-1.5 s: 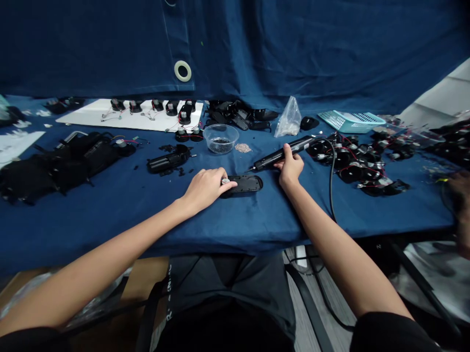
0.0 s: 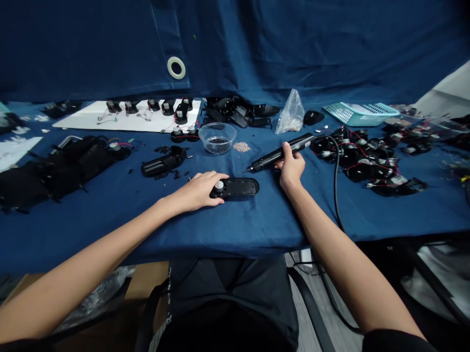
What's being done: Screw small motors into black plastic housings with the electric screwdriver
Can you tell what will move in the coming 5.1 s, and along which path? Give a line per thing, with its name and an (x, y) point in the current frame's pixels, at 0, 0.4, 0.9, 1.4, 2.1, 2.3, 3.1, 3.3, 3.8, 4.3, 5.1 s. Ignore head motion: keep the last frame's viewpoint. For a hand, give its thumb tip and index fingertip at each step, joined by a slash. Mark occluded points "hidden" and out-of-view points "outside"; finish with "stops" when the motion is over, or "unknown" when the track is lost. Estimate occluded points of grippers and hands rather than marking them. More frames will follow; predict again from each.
black electric screwdriver: (281, 154) (281, 153) (281, 154) (281, 154) (284, 153) (282, 153) (282, 154) (281, 156) (269, 154) stops
left hand: (223, 200)/(229, 179) (226, 202)/(227, 174) (224, 200)/(225, 181) (224, 201)/(226, 175) (216, 150)/(215, 147) (217, 146)/(216, 147) (217, 132)/(217, 133) (224, 151)/(222, 153) (235, 171)/(227, 170) (233, 170)/(228, 170) (229, 170)/(226, 174)
right hand: (287, 142)/(284, 154) (287, 143)/(283, 154) (287, 143)/(283, 154) (286, 143)/(283, 154) (295, 140)/(287, 152) (295, 141)/(286, 153) (292, 143)/(286, 153) (293, 143)/(285, 153) (280, 141)/(271, 151) (279, 142)/(269, 152) (277, 144)/(270, 154)

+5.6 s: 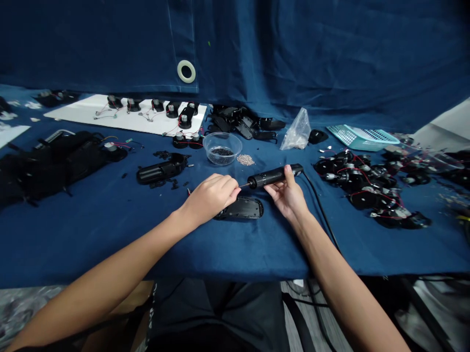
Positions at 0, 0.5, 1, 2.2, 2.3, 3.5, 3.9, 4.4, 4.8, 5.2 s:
black electric screwdriver: (274, 176) (273, 176) (273, 177) (281, 176) (281, 176) (303, 139) (291, 146) (285, 149) (285, 147) (248, 134)
black oval housing with small motor: (239, 208) (239, 208) (239, 208) (244, 200) stops
tiny black screw: hidden (238, 184) hidden (242, 172) (242, 171) (242, 187) hidden hidden hidden hidden
left hand: (238, 188)/(234, 193) (240, 189)/(236, 183) (234, 184)/(233, 186) (232, 213)/(237, 191) (232, 213)/(237, 191) (235, 210)/(238, 190) stops
right hand: (287, 166)/(275, 173) (285, 166)/(273, 174) (286, 167)/(273, 174) (295, 167)/(283, 174) (295, 167)/(284, 174) (325, 126)/(293, 135) (311, 131)/(278, 143) (300, 134)/(274, 148) (298, 134)/(271, 148) (224, 153)/(237, 150)

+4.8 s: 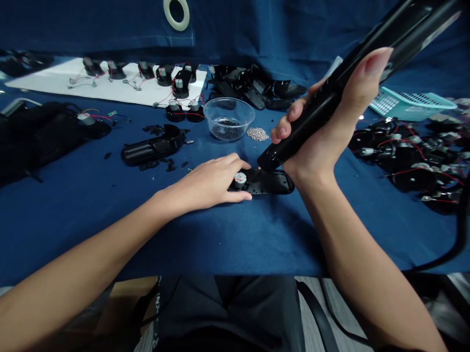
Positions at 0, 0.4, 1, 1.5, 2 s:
black electric screwdriver: (342, 90) (299, 28) (322, 35) (315, 40) (316, 38)
right hand: (376, 58)/(312, 96) (242, 78)/(261, 92) (250, 83)/(254, 116) (242, 77)/(259, 117) (244, 77)/(259, 121)

